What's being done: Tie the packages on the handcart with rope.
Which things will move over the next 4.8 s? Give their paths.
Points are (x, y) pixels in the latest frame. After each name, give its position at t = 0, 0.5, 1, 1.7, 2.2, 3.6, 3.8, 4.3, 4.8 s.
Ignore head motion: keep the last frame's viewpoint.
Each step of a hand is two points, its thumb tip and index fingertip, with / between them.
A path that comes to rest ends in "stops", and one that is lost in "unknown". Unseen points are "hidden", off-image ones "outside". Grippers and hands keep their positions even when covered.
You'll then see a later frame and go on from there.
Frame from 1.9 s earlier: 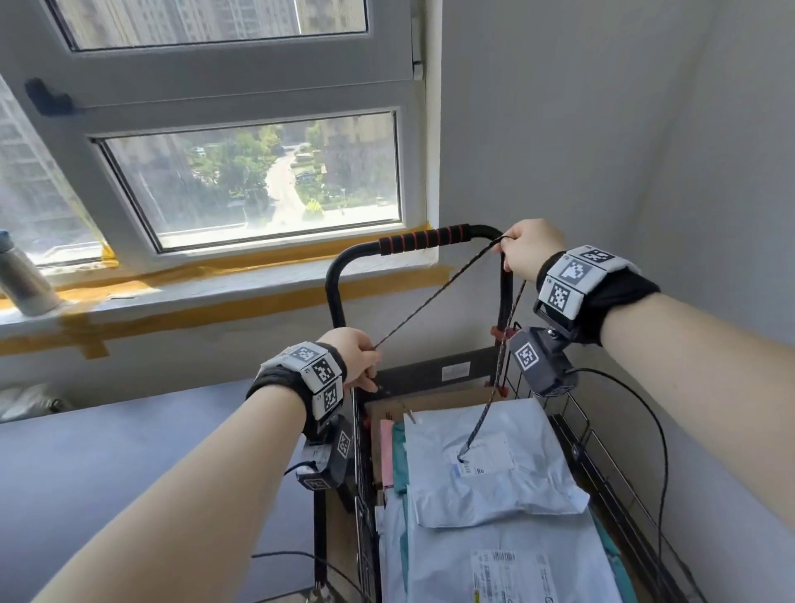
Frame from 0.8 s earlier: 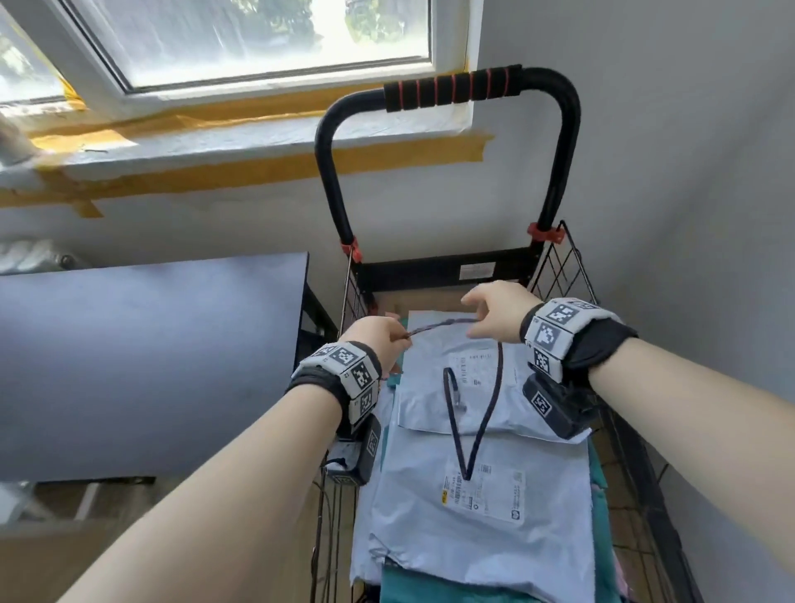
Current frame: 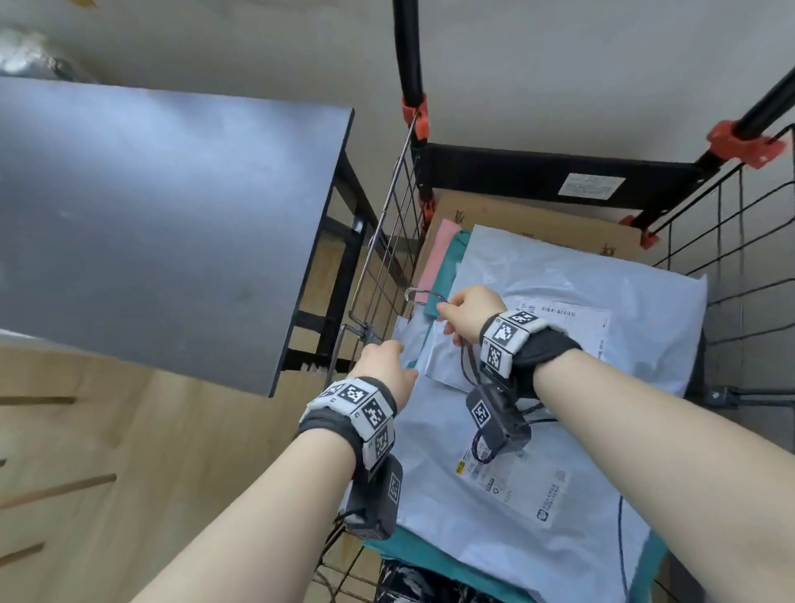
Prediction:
dark braided elastic rope with metal hooks: (471, 368) (485, 405) (482, 396) (610, 335) (681, 330) (626, 376) (610, 377) (601, 382) (602, 382)
left hand: (411, 365)/(398, 343) (398, 362)/(389, 344) (419, 355)/(406, 339) (573, 392)/(567, 377) (709, 440)/(702, 410) (748, 421)/(741, 413) (726, 427)/(719, 420) (704, 425)/(696, 420) (689, 411)/(675, 412)
right hand: (441, 303)/(444, 324) (408, 282)/(415, 297) (451, 306)/(470, 320) (666, 356)/(671, 353) (758, 356)/(762, 347) outside (781, 462)/(769, 465) (689, 440)/(672, 431) (704, 419)/(702, 419)

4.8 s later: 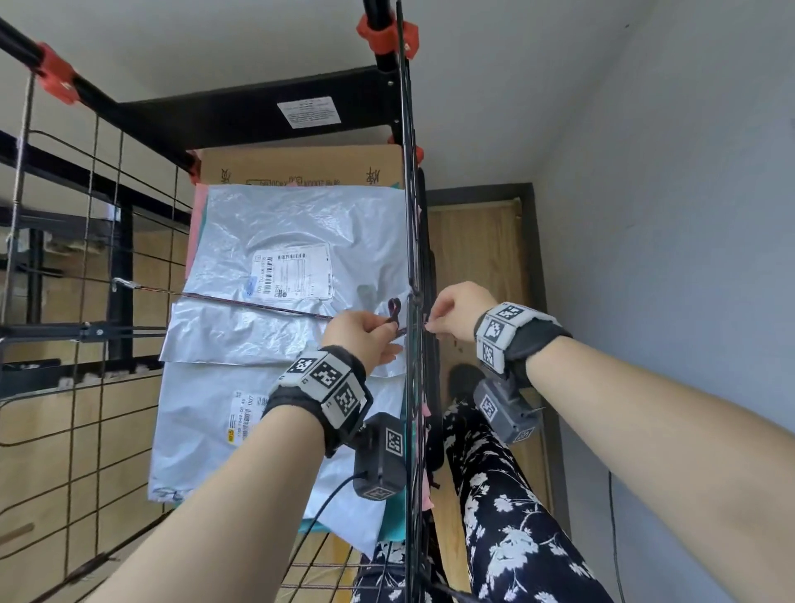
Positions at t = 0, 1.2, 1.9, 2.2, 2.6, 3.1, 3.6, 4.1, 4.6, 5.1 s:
dark braided elastic rope with metal hooks: (320, 316) (325, 315) (319, 300) (324, 295) (326, 298) (327, 293) (333, 281) (338, 281) (333, 279) (352, 286)
left hand: (391, 321)/(392, 324) (404, 331)/(406, 334) (373, 319)/(381, 302) (375, 316)/(383, 308) (395, 317)/(398, 309) (400, 296)/(397, 286) (409, 293)/(405, 277) (415, 284)/(410, 260) (402, 298)/(403, 267) (379, 308)/(389, 277)
right hand: (427, 322)/(432, 322) (426, 332)/(416, 319) (418, 322)/(428, 330) (410, 324)/(412, 321) (416, 336)/(403, 319) (415, 324)/(420, 315) (414, 286)/(408, 279) (421, 288)/(432, 283) (432, 285)/(426, 287) (443, 356)/(453, 361)

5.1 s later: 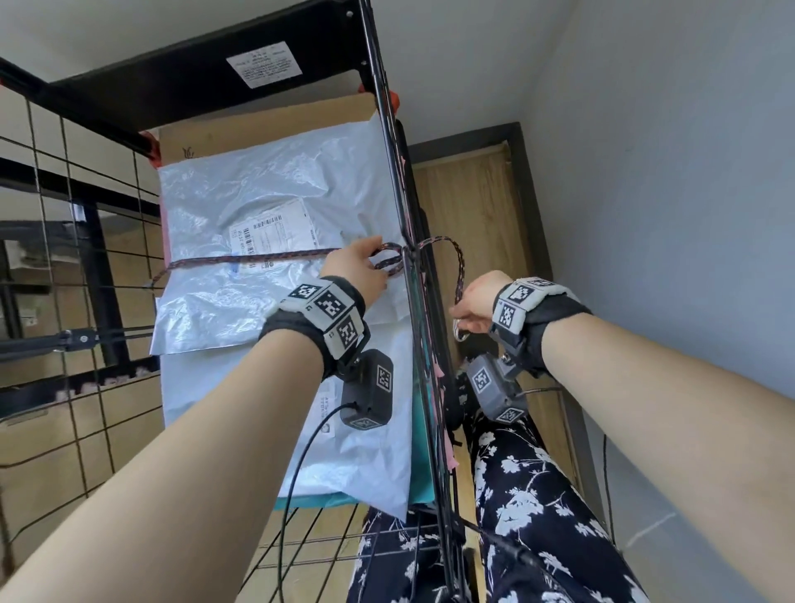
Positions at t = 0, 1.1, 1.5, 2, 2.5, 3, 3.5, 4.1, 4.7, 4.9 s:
dark braided elastic rope with metal hooks: (342, 251) (358, 230) (349, 231) (244, 267) (264, 275) (258, 267) (270, 257) (281, 265) (297, 263) (297, 263)
left hand: (374, 270)/(379, 237) (355, 331)/(358, 349) (298, 337)/(303, 350) (218, 385)/(229, 384) (179, 407)/(185, 401) (215, 433)/(215, 414) (214, 428)/(222, 416) (207, 435)/(218, 425) (268, 328)/(236, 276) (283, 332)/(248, 272)
right hand: (448, 312)/(459, 316) (438, 314)/(443, 325) (437, 288)/(444, 305) (220, 360)/(235, 377) (179, 407)/(199, 422) (134, 392)/(163, 384) (145, 374)/(159, 371) (147, 380)/(147, 382) (279, 317)/(316, 261) (286, 319)/(322, 257)

